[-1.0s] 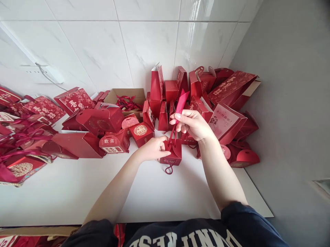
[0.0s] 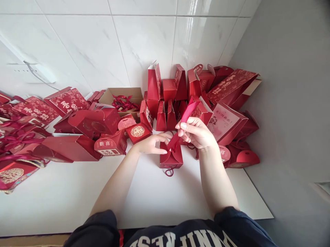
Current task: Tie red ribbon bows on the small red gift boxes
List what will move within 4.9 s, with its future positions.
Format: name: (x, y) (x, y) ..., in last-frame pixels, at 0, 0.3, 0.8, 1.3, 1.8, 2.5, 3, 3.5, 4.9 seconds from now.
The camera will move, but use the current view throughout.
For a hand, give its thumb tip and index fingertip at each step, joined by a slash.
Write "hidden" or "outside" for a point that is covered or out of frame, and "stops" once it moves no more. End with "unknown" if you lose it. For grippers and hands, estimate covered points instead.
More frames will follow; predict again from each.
small red gift box with cord handle: (171, 156) (171, 157) (170, 155) (163, 153) (167, 153) (171, 155) (171, 155) (170, 155) (169, 159)
red satin ribbon: (181, 126) (181, 129) (182, 128) (181, 129) (179, 129) (175, 132) (173, 136) (173, 144) (172, 146)
left hand: (168, 154)/(174, 151) (175, 157)/(177, 156) (174, 156)/(174, 153) (167, 153)/(168, 145) (167, 151)/(170, 146) (170, 151)/(173, 152) (173, 153)/(173, 153) (172, 155)/(172, 155) (170, 158)/(170, 158)
right hand: (180, 125)/(177, 127) (180, 127)/(177, 130) (181, 125)/(181, 130) (185, 121)/(183, 125) (183, 121)/(180, 124) (175, 123)/(173, 127) (172, 125)/(171, 129) (178, 136)/(181, 121) (175, 147)/(176, 150)

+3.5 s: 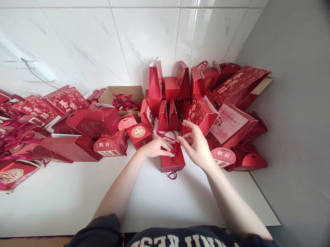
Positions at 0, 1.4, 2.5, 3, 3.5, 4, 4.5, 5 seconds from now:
small red gift box with cord handle: (172, 158) (170, 161) (167, 164) (171, 163) stops
red satin ribbon: (175, 146) (174, 148) (164, 150) (167, 149) (168, 149) (169, 148) (176, 150) (172, 150)
left hand: (174, 158)/(174, 157) (172, 161)/(171, 160) (169, 157)/(171, 155) (174, 159)/(169, 156) (167, 154)/(172, 159) (163, 154)/(171, 159) (163, 154)/(171, 158) (167, 153)/(171, 158)
right hand: (181, 138)/(184, 123) (177, 149)/(178, 152) (161, 156)/(161, 157) (178, 153)/(173, 152) (175, 151)/(173, 152) (181, 154)/(180, 154) (189, 154)/(202, 158) (172, 155)/(179, 160)

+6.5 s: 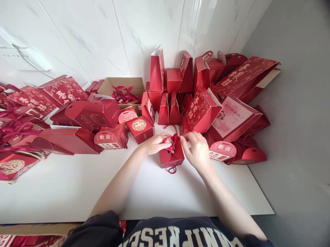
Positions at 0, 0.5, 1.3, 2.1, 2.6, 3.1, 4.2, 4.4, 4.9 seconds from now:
red satin ribbon: (172, 143) (172, 142) (173, 143) (172, 150) (170, 144) (169, 144) (168, 144) (170, 142) (172, 141)
left hand: (172, 144)/(173, 151) (170, 142)/(171, 151) (173, 151)/(171, 151) (173, 146)/(173, 150) (167, 148)/(172, 150) (168, 153)/(172, 151) (173, 150)/(177, 145) (175, 149)/(177, 143) (176, 149)/(175, 148)
right hand: (182, 138)/(183, 140) (176, 140)/(176, 145) (179, 156)/(176, 157) (177, 165)/(174, 161) (183, 143)/(181, 142) (174, 149)/(172, 148) (171, 148)/(168, 148) (178, 141)/(179, 145) (178, 142)/(179, 145)

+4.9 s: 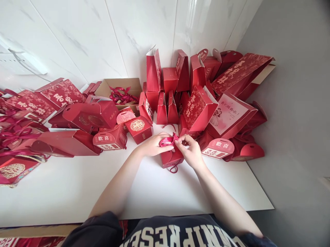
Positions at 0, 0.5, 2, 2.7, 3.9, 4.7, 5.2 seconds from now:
small red gift box with cord handle: (172, 155) (173, 154) (173, 152) (173, 153) (175, 159) (168, 156) (168, 173)
red satin ribbon: (170, 141) (172, 140) (169, 149) (169, 148) (181, 121) (169, 114) (168, 123)
left hand: (174, 148)/(173, 147) (171, 141)/(167, 144) (143, 144)/(138, 151) (137, 139)/(133, 141) (188, 112)/(181, 118) (176, 101)/(175, 100) (175, 123)/(168, 115)
right hand: (176, 141)/(178, 144) (179, 141)/(180, 137) (190, 150)/(186, 145) (201, 149)/(197, 147) (188, 103)/(186, 117) (176, 125)/(177, 129) (174, 130)/(166, 130)

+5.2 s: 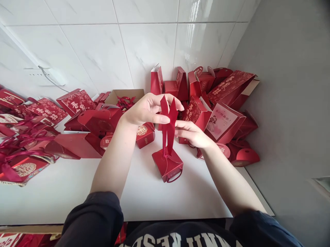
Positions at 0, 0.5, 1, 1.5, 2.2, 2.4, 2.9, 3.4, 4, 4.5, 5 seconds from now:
small red gift box with cord handle: (168, 164) (166, 163) (173, 163) (171, 159) (172, 160) (172, 160) (171, 159) (173, 157) (173, 159) (172, 155) (173, 154)
red satin ribbon: (169, 125) (170, 126) (178, 136) (176, 142) (174, 141) (174, 144) (177, 151) (179, 153) (178, 157) (176, 152) (174, 151)
left hand: (174, 124)/(168, 118) (171, 117)/(169, 110) (169, 147)/(170, 147) (176, 156)/(176, 150) (178, 145)/(179, 154) (177, 146)/(180, 153) (175, 143)/(180, 147) (175, 151)/(178, 151) (172, 149)/(178, 149) (167, 149)/(172, 148) (166, 150)/(167, 148)
right hand: (173, 132)/(167, 132) (169, 142)/(168, 143) (172, 136)/(172, 136) (174, 137)/(175, 138) (175, 133)/(175, 133) (179, 130)/(180, 136) (184, 151)/(185, 155) (183, 163)/(184, 166) (178, 146)/(172, 144) (182, 148)/(184, 152) (194, 141)/(202, 150)

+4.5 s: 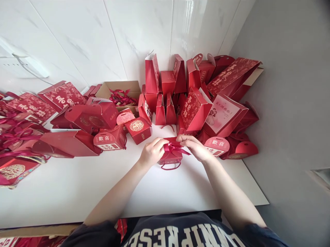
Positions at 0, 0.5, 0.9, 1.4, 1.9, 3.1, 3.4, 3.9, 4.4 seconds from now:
red satin ribbon: (173, 148) (172, 147) (168, 144) (169, 147) (168, 150) (162, 146) (164, 146) (167, 145) (167, 146)
left hand: (164, 145)/(170, 144) (163, 146)/(164, 144) (147, 141)/(148, 142) (144, 141)/(144, 143) (121, 134)/(127, 136) (158, 142)/(151, 149) (155, 144)/(149, 153) (162, 149)/(163, 146) (162, 150)/(164, 148)
right hand: (180, 143)/(182, 147) (192, 136)/(201, 145) (194, 139)/(200, 148) (199, 141)/(206, 149) (198, 155)/(196, 154) (174, 140)/(182, 147) stops

